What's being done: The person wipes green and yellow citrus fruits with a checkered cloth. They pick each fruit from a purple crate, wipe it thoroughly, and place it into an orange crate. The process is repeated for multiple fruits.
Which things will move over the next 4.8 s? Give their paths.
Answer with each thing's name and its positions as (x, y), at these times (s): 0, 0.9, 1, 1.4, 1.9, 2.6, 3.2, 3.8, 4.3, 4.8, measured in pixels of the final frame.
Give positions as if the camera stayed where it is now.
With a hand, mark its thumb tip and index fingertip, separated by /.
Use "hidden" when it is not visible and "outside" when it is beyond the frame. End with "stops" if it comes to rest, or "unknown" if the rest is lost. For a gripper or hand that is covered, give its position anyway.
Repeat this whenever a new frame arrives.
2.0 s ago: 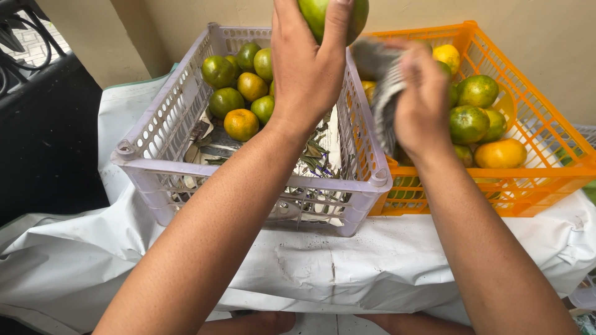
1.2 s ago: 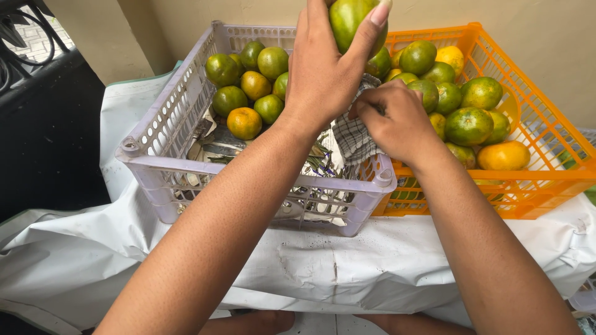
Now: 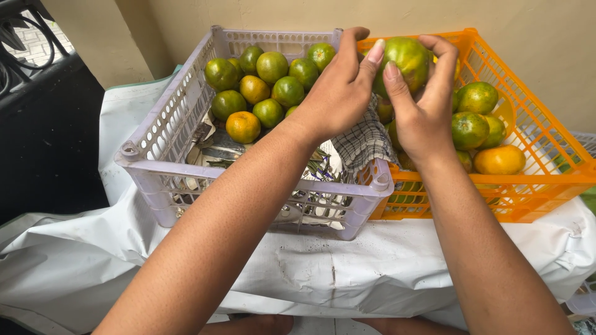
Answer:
large green-yellow citrus fruit: (403, 65) (444, 92) (451, 93) (455, 85) (475, 81) (476, 92) stops
green citrus fruit with yellow patch: (292, 114) (292, 114) (292, 114) (292, 114) (292, 114) (292, 114) (297, 117) (301, 120) (302, 124) (300, 130)
yellow-orange citrus fruit: (242, 128) (242, 128) (242, 128) (242, 128) (242, 128) (242, 128) (242, 128) (242, 128) (249, 135) (255, 141)
left hand: (380, 47)/(370, 33) (386, 123)/(378, 109) (385, 124)/(377, 107) (386, 124)/(377, 111) (384, 124)/(377, 109) (378, 112)/(372, 104) (343, 91)/(335, 79) (282, 112)/(277, 108) (257, 120)/(254, 121) (251, 115)/(254, 119)
right hand: (390, 68)/(418, 45) (456, 85)/(470, 62) (478, 89)/(486, 63) (437, 96)/(439, 89) (427, 106)/(435, 92) (401, 117)/(399, 110) (364, 96)/(356, 91) (294, 115)/(293, 99) (305, 122)/(305, 106) (309, 119)/(306, 90)

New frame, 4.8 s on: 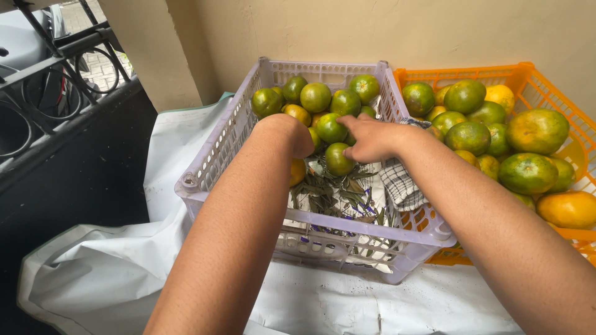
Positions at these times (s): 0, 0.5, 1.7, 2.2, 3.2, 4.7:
checkered cloth: (402, 181) (402, 181) (402, 181) (402, 181) (402, 181) (472, 127)
green citrus fruit with yellow patch: (340, 159) (340, 159) (351, 161) (368, 187) (346, 144) (429, 111)
yellow-orange citrus fruit: (294, 171) (295, 192) stops
green citrus fruit: (312, 140) (312, 140) (320, 170) (331, 183) (342, 191) (342, 191)
left hand: (290, 144)/(291, 146) (285, 142)/(292, 138) (322, 167)/(320, 158) (340, 170)/(337, 163) (358, 164)/(336, 129) (457, 86)/(415, 90)
right hand: (347, 150)/(345, 120) (346, 157)/(338, 119) (364, 155)/(350, 124) (351, 193)/(344, 165) (329, 141)/(345, 129) (514, 95)/(466, 84)

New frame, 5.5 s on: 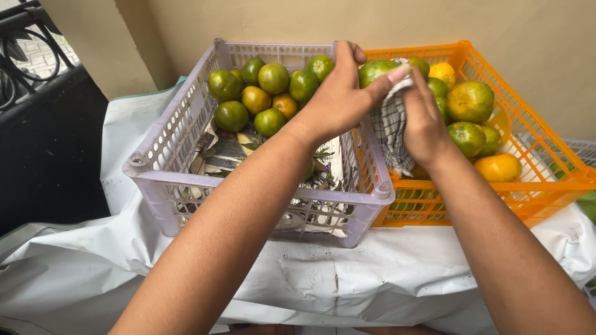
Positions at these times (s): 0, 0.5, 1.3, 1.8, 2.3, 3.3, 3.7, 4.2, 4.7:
checkered cloth: (393, 121) (388, 116) (394, 121) (397, 125) (394, 124) (391, 121) (385, 121) (389, 114) (379, 110)
green citrus fruit with yellow patch: (378, 80) (376, 74) (384, 84) (389, 85) (382, 86) (380, 87) (377, 83) (378, 80) (364, 79)
left hand: (402, 71)/(364, 62) (393, 53)/(361, 56) (388, 63)/(376, 62) (406, 80)/(398, 55) (400, 82)/(398, 67) (391, 62)/(383, 70) (396, 70)/(387, 73) (394, 69)/(395, 59) (379, 61)/(368, 69)
right hand: (408, 77)/(388, 86) (390, 92)/(392, 57) (413, 73)/(393, 52) (430, 71)/(400, 47) (412, 76)/(399, 53) (403, 80)/(386, 65) (381, 97)/(386, 63) (378, 100)/(395, 54) (377, 105)/(382, 55)

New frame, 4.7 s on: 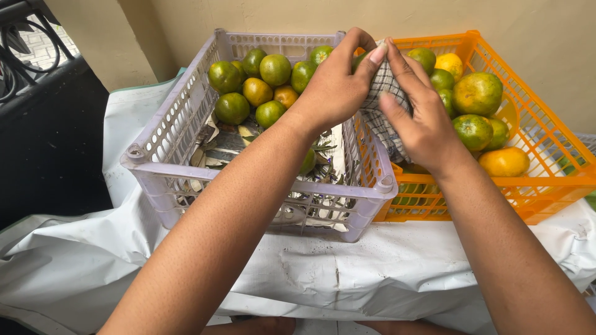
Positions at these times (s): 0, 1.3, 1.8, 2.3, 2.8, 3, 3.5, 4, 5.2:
checkered cloth: (384, 100) (402, 126) (406, 125) (393, 116) (401, 123) (401, 124) (389, 117) stops
green citrus fruit with yellow patch: (369, 69) (395, 81) (401, 83) (388, 61) (401, 64) (405, 70) (399, 57) (393, 73) (396, 75)
left hand: (384, 50)/(373, 58) (404, 86)/(395, 61) (410, 68)/(405, 57) (391, 43)/(379, 66) (418, 83)/(409, 43) (414, 82)/(424, 38) (400, 46)/(395, 46) (402, 76)/(398, 54) (399, 53)/(381, 67)
right hand: (382, 96)/(388, 44) (425, 66)/(412, 89) (434, 63)/(391, 66) (392, 82)/(408, 39) (430, 67)/(410, 38) (433, 65)/(403, 61) (405, 76)/(411, 40) (412, 75)/(403, 41) (398, 85)/(395, 42)

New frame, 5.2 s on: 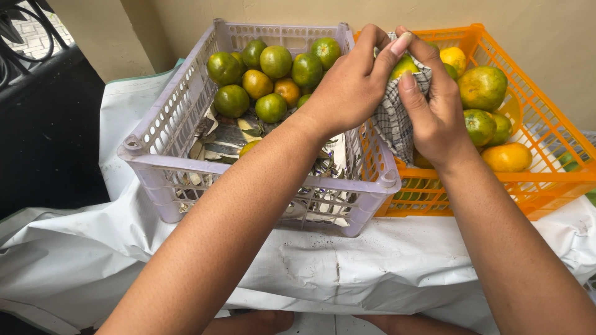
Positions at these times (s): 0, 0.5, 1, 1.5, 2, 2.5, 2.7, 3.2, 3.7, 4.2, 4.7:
checkered cloth: (393, 110) (403, 118) (400, 113) (403, 114) (396, 114) (401, 117) (399, 117) (402, 116) (406, 116) (398, 103) (404, 103)
green citrus fruit with yellow patch: (401, 67) (403, 66) (410, 53) (403, 64) (402, 66) (401, 65) (402, 66) (398, 67) (401, 72) (391, 74) (396, 70)
left hand: (405, 44)/(385, 59) (402, 76)/(410, 51) (402, 48)/(409, 29) (408, 68)/(422, 37) (400, 42)/(390, 52) (405, 40)/(410, 49) (407, 40)/(410, 54) (411, 43)/(400, 54) (409, 44)/(406, 51) (394, 43)/(377, 66) (413, 78)/(406, 50)
right hand: (404, 77)/(401, 33) (425, 61)/(397, 63) (417, 65)/(411, 40) (433, 62)/(434, 22) (415, 70)/(422, 26) (426, 64)/(418, 31) (422, 66)/(410, 34) (426, 63)/(404, 36) (439, 57)/(413, 35) (371, 108)/(406, 30) (376, 106)/(424, 27)

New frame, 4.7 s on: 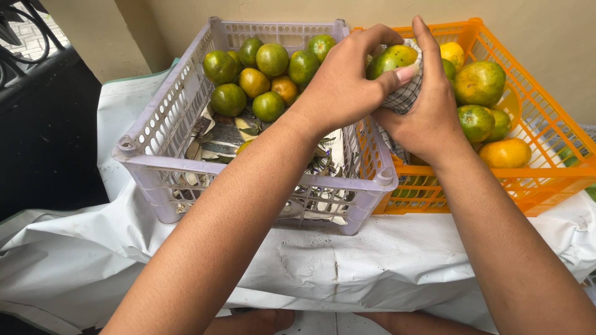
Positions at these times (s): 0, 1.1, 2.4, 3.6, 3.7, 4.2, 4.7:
checkered cloth: (400, 99) (400, 104) (400, 111) (398, 116) (397, 116) (403, 100) (409, 96)
green citrus fruit with yellow patch: (392, 65) (403, 71) (399, 81) (402, 74) (402, 74) (392, 60) (383, 50)
left hand: (409, 73)/(402, 45) (423, 64)/(410, 34) (409, 75)/(423, 53) (426, 70)/(380, 74) (422, 78)/(392, 66) (408, 82)/(383, 39) (402, 66)/(394, 18)
right hand: (373, 103)/(420, 21) (372, 100)/(401, 77) (367, 106)/(384, 81) (378, 94)/(402, 80) (381, 94)/(400, 75) (372, 95)/(396, 62) (408, 77)/(407, 39)

